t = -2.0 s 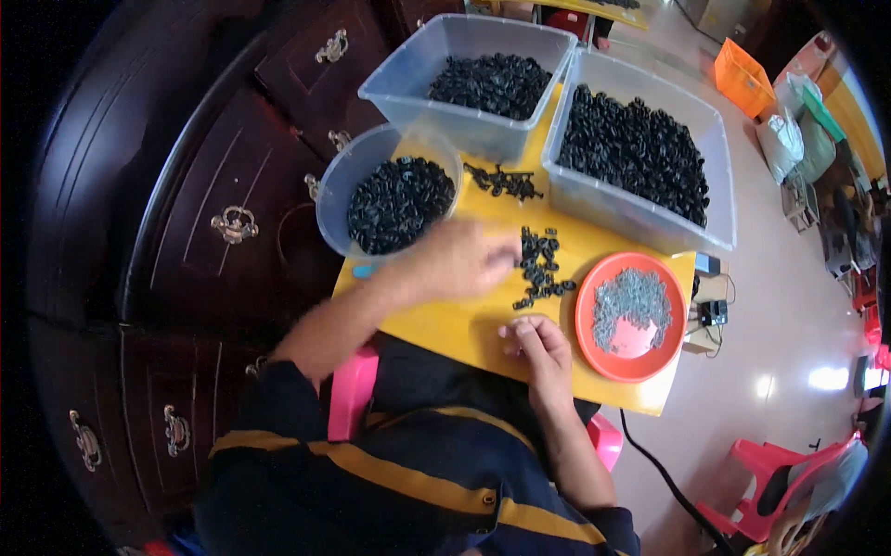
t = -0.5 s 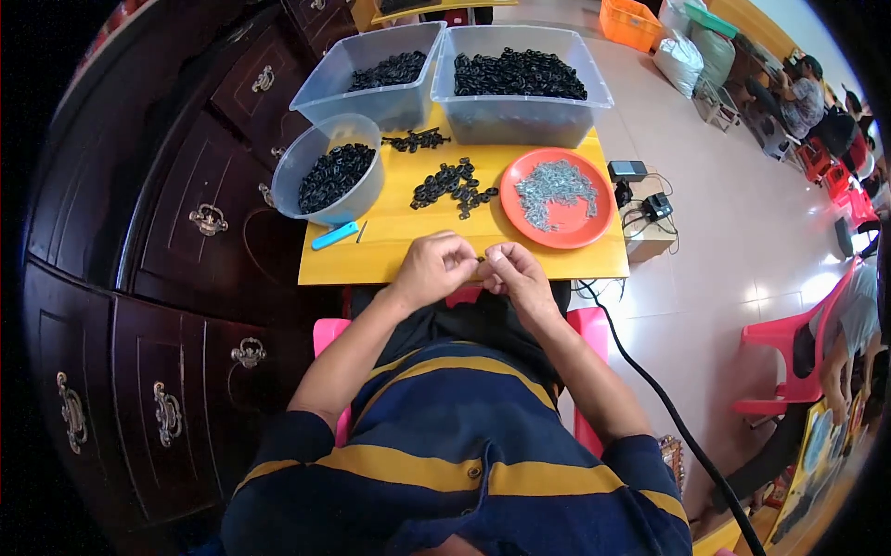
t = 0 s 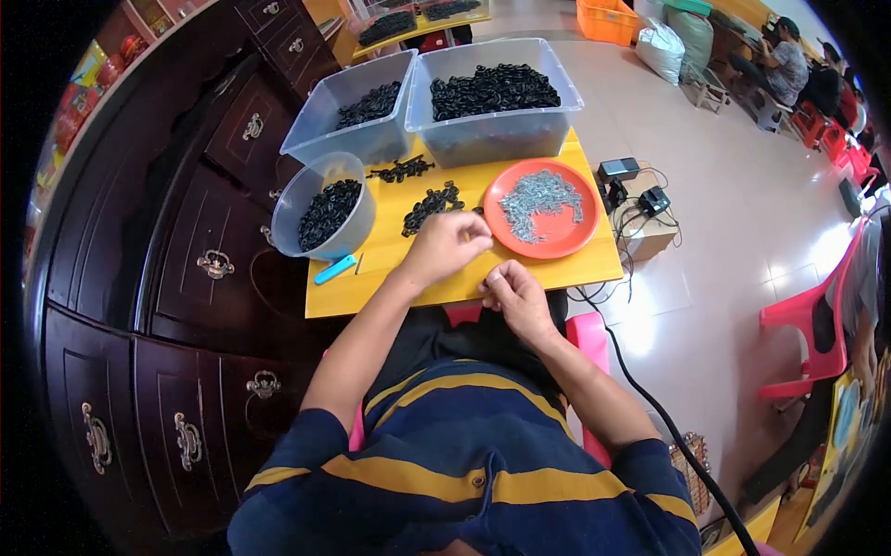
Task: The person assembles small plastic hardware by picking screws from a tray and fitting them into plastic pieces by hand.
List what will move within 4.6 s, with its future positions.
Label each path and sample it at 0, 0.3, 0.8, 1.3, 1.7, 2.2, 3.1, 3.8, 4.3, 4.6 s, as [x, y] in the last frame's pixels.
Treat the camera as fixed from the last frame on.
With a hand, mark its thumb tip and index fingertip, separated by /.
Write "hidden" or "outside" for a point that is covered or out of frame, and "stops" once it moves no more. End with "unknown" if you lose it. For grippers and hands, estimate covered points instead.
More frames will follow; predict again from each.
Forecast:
small silver metal fastener: hidden hidden hidden hidden [473, 266] [478, 284] [477, 285] hidden hidden hidden
left hand: [491, 244]/[488, 240] [545, 228]/[542, 224] [546, 225]/[545, 221] [486, 249]/[487, 246] [471, 278]/[473, 267] [472, 280]/[473, 263] [473, 286]/[475, 267] [437, 249]/[435, 230] [438, 243]/[440, 236] [441, 252]/[437, 248]
right hand: [494, 272]/[491, 281] [475, 289]/[477, 293] [476, 289]/[476, 293] [484, 281]/[484, 279] stops

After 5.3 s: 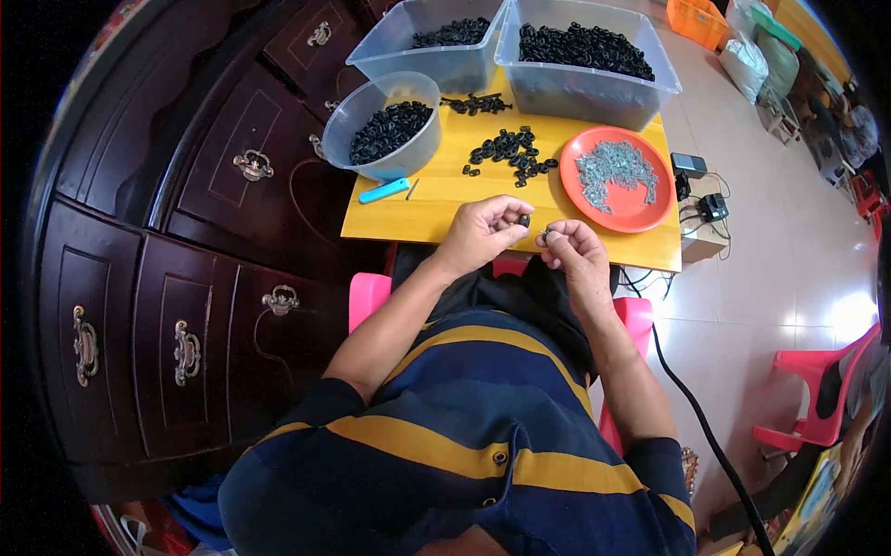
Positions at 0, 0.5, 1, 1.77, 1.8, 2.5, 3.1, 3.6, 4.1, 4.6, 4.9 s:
black plastic buckle cap: [523, 220] hidden hidden [522, 226] [524, 227] [529, 230] [534, 236] stops
left hand: [524, 231]/[528, 214] [521, 232]/[524, 222] [515, 216]/[518, 215] [521, 235]/[528, 221] [521, 236]/[528, 221] [526, 239]/[535, 225] [532, 245]/[541, 230] [531, 250]/[544, 233] [539, 247]/[539, 218] [540, 247]/[537, 229] [538, 246]/[537, 230]

